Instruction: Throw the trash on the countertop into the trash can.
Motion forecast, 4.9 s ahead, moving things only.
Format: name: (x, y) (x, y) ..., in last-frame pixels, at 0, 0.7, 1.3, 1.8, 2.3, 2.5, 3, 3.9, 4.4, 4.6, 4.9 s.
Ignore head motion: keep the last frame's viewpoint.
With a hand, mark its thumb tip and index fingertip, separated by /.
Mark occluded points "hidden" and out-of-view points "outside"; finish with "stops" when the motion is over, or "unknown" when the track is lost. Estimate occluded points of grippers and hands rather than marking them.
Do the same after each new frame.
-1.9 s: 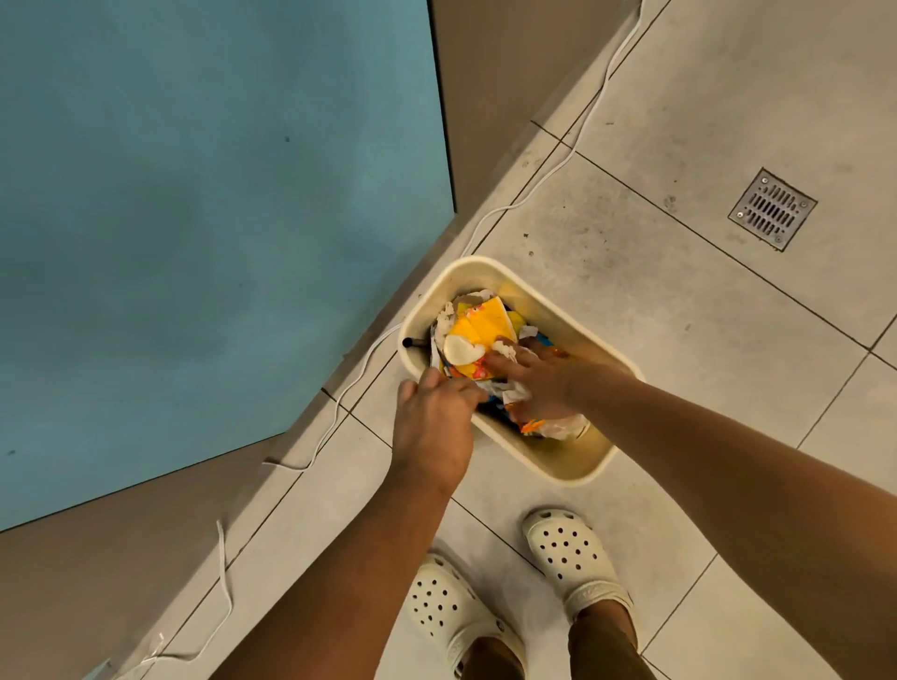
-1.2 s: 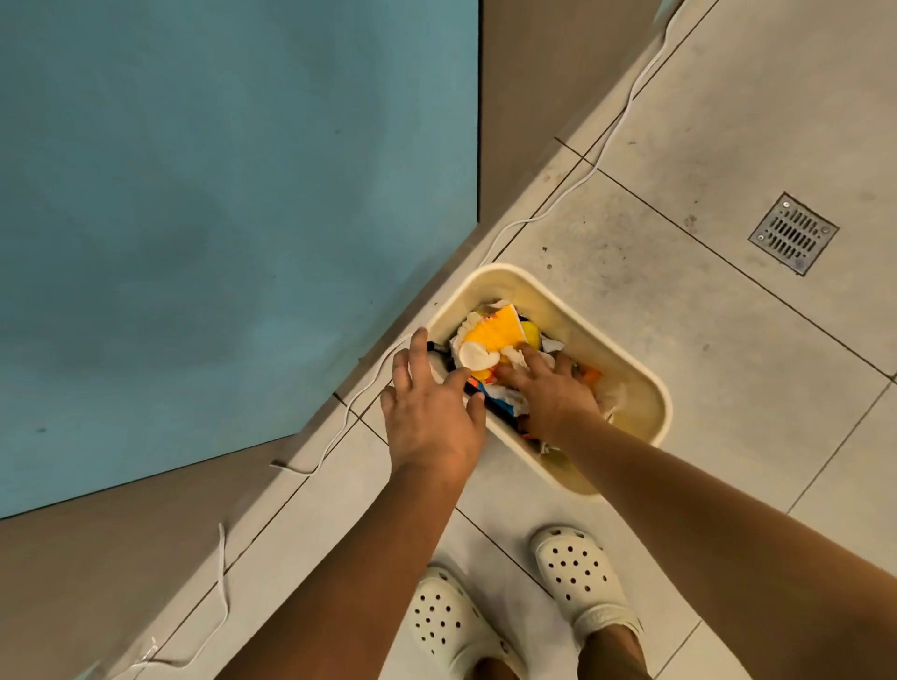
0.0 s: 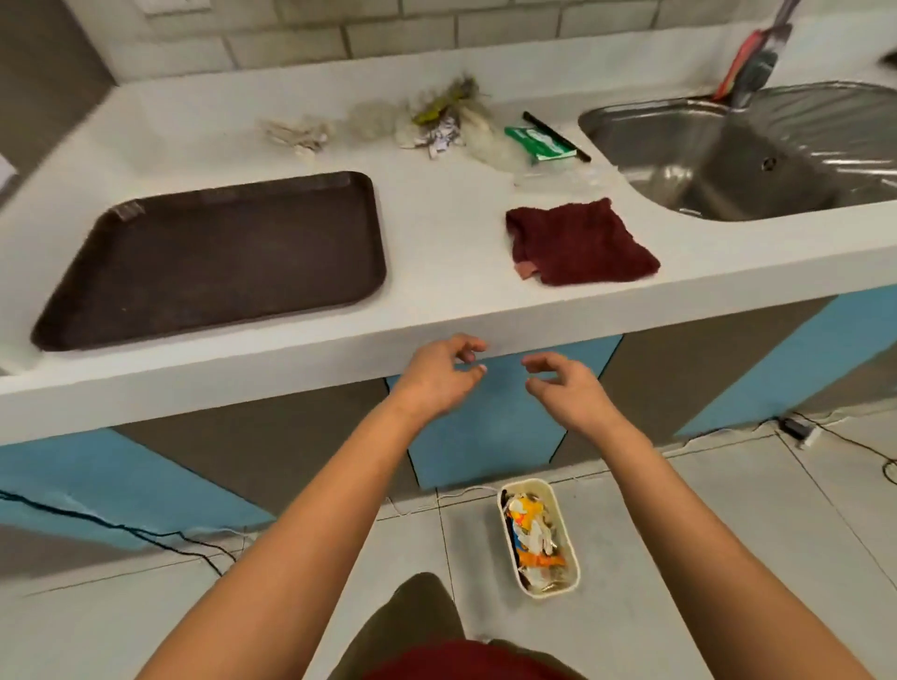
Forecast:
crumpled printed receipt: (307, 137) (307, 137) (307, 137) (307, 137) (308, 130) (303, 130) (278, 127) (267, 125) (232, 96) (236, 89) (278, 82)
crumpled clear plastic wad: (371, 121) (371, 121) (371, 121) (371, 121) (357, 138) (363, 146) (358, 155) (361, 160) (368, 164) (374, 138) (374, 110)
left hand: (481, 365)/(485, 344) (285, 191)/(292, 177) (279, 148)/(288, 142) (290, 143)/(300, 142) (311, 141)/(310, 137) (296, 134)/(303, 137) (261, 124)/(268, 118) (243, 121)/(254, 111) (215, 79)/(218, 83) (222, 73)/(224, 69) (269, 72)/(268, 68)
right hand: (527, 380)/(520, 361) (363, 206)/(353, 195) (363, 150)/(361, 140) (351, 128)/(348, 92) (369, 144)/(366, 139) (371, 149)/(374, 149) (375, 156)/(368, 150) (379, 163)/(372, 155) (383, 161)/(378, 157) (380, 144)/(374, 130) (373, 123)/(368, 109)

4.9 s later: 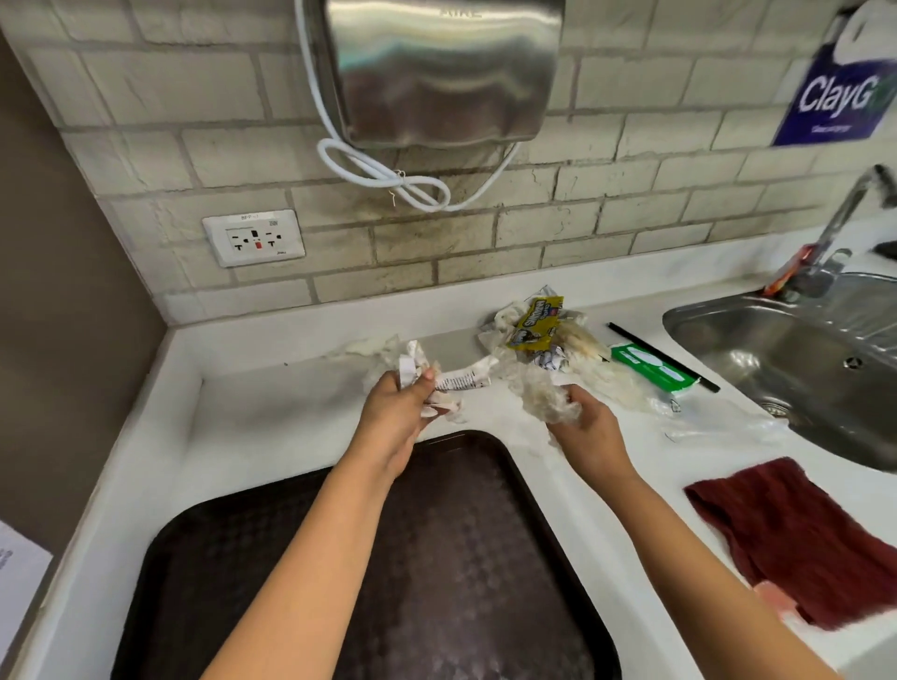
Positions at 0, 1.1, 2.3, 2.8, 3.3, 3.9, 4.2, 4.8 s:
crumpled printed receipt: (437, 377) outside outside outside outside outside outside hidden
crumpled clear plastic wad: (541, 394) outside outside outside outside outside outside hidden
left hand: (435, 375)/(439, 373) outside outside outside outside outside outside (648, 679)/(655, 644)
right hand: (551, 416)/(548, 404) outside outside outside outside outside outside (721, 663)/(698, 637)

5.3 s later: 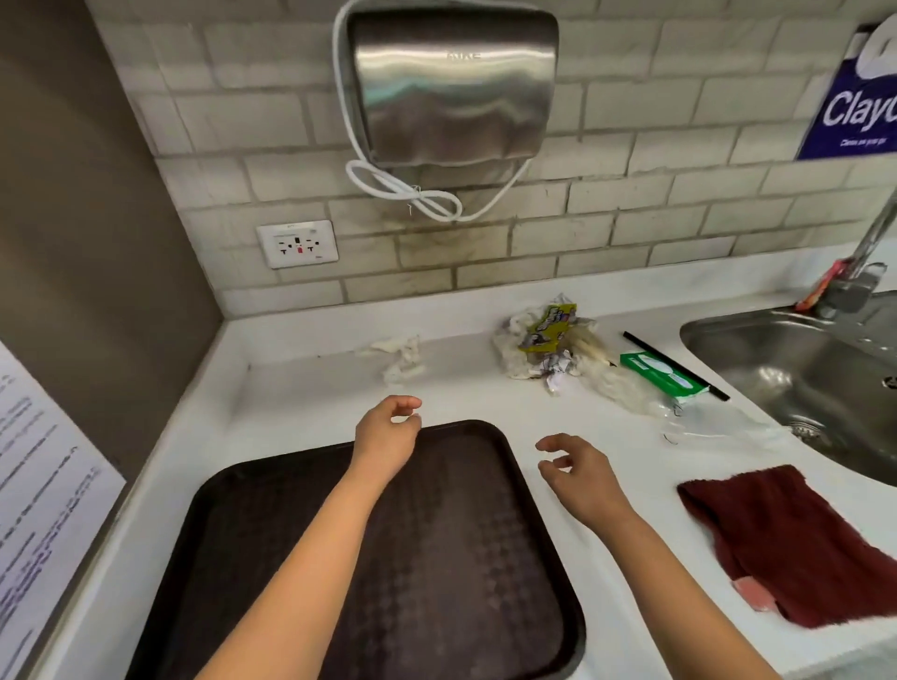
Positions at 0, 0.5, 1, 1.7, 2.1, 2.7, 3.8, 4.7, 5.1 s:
white crumpled tissue: (397, 358) (397, 358) (405, 353) (398, 359) (415, 348) (412, 367) (511, 446) outside outside
yellow Choco Mallows wrapper: (548, 328) (548, 328) (550, 326) (552, 337) (533, 361) (525, 370) (584, 442) outside outside
left hand: (411, 413)/(421, 400) (411, 385)/(407, 360) (423, 374)/(408, 340) (388, 353)/(391, 348) (419, 347)/(420, 343) (400, 379)/(409, 356) (512, 464)/(526, 446) outside outside
right hand: (544, 463)/(534, 447) (558, 400)/(553, 388) (542, 337)/(548, 331) (562, 351)/(561, 335) (546, 372)/(543, 351) (542, 381)/(536, 360) (620, 475)/(612, 446) outside outside

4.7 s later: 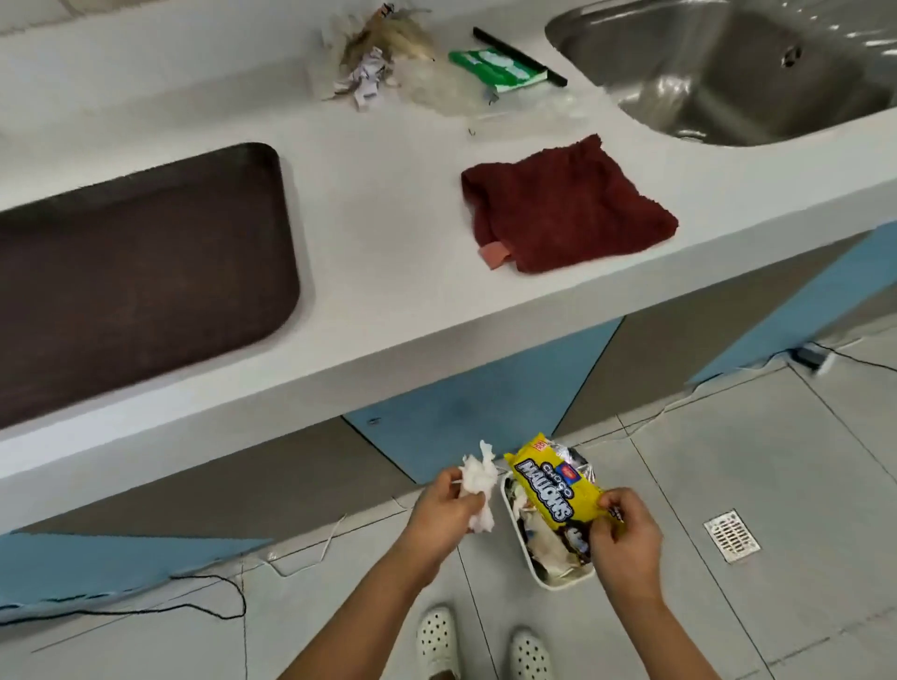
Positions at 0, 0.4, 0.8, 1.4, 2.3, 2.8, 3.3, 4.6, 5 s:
white crumpled tissue: (479, 484) (516, 510) (532, 509) (541, 496) (540, 486) stops
yellow Choco Mallows wrapper: (556, 489) (565, 541) (555, 521) (551, 530) (555, 520) (558, 530) (558, 530) hidden hidden
left hand: (482, 497)/(482, 476) (515, 519)/(514, 508) (528, 515)/(527, 507) (542, 526)/(548, 499) (540, 520)/(545, 501) (541, 513)/(548, 496) (524, 461)/(527, 428) (270, 131)/(291, 120) (323, 47)/(334, 34)
right hand: (606, 529)/(593, 510) (583, 577)/(576, 543) (569, 610)/(558, 564) (543, 557)/(544, 533) (547, 544)/(550, 538) (566, 551)/(565, 532) (576, 498)/(561, 458) (417, 138)/(409, 127) (480, 65)/(479, 56)

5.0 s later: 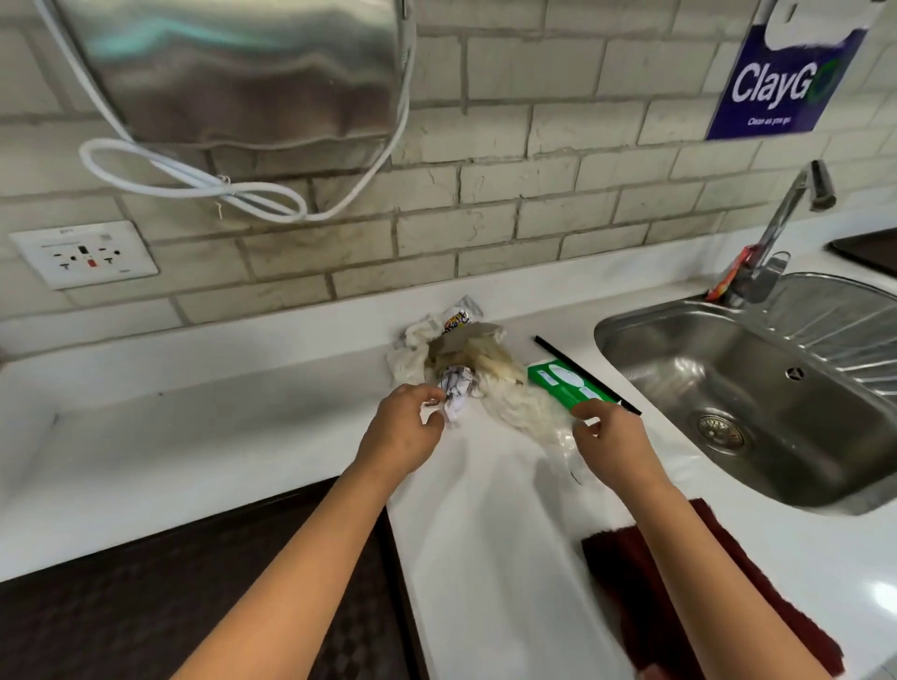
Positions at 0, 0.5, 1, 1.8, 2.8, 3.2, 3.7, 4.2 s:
stained brown paper napkin: (474, 349) (486, 344) (486, 338) (465, 353) (449, 329) (475, 382) (471, 633) outside
black straw: (587, 374) (570, 358) (574, 353) (563, 343) (563, 344) (577, 387) outside outside
left hand: (442, 403)/(448, 385) (485, 359)/(511, 339) (467, 325)/(491, 315) (458, 345)/(472, 338) (424, 326)/(432, 329) (445, 390)/(455, 387) (417, 668)/(431, 679) outside
right hand: (584, 420)/(576, 404) (602, 377)/(598, 368) (605, 376)/(597, 371) (596, 371)/(584, 363) (592, 379)/(579, 369) (607, 442)/(588, 420) outside/(631, 661) outside

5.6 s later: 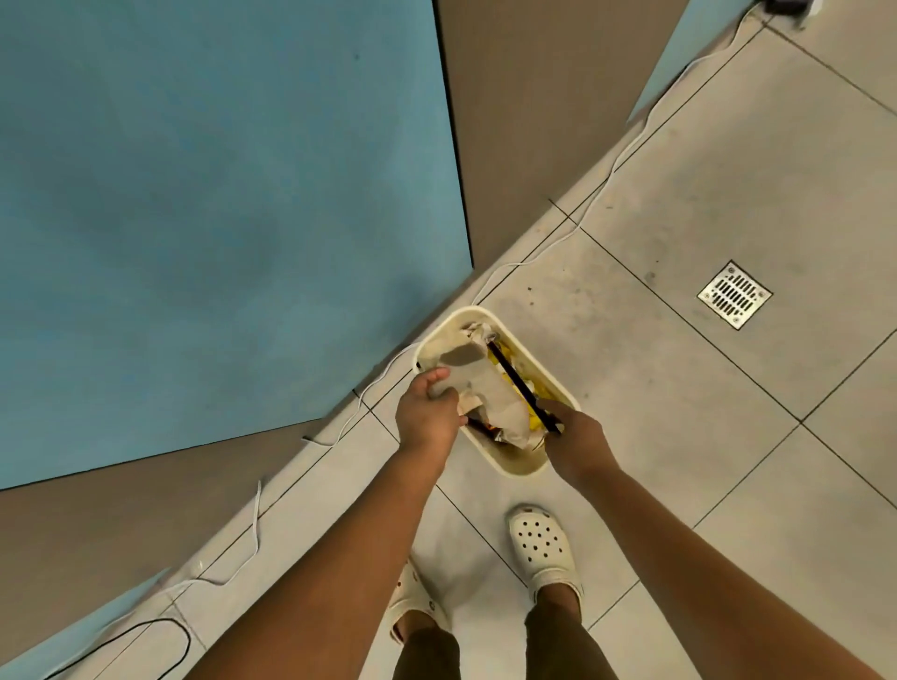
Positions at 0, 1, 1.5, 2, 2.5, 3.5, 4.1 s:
black straw: (523, 387) (534, 414) (583, 649) hidden hidden hidden hidden
left hand: (450, 392)/(455, 370) (452, 385)/(462, 364) (300, 487)/(308, 421) unknown
right hand: (559, 432)/(535, 401) (532, 466)/(529, 428) (541, 564)/(503, 476) unknown

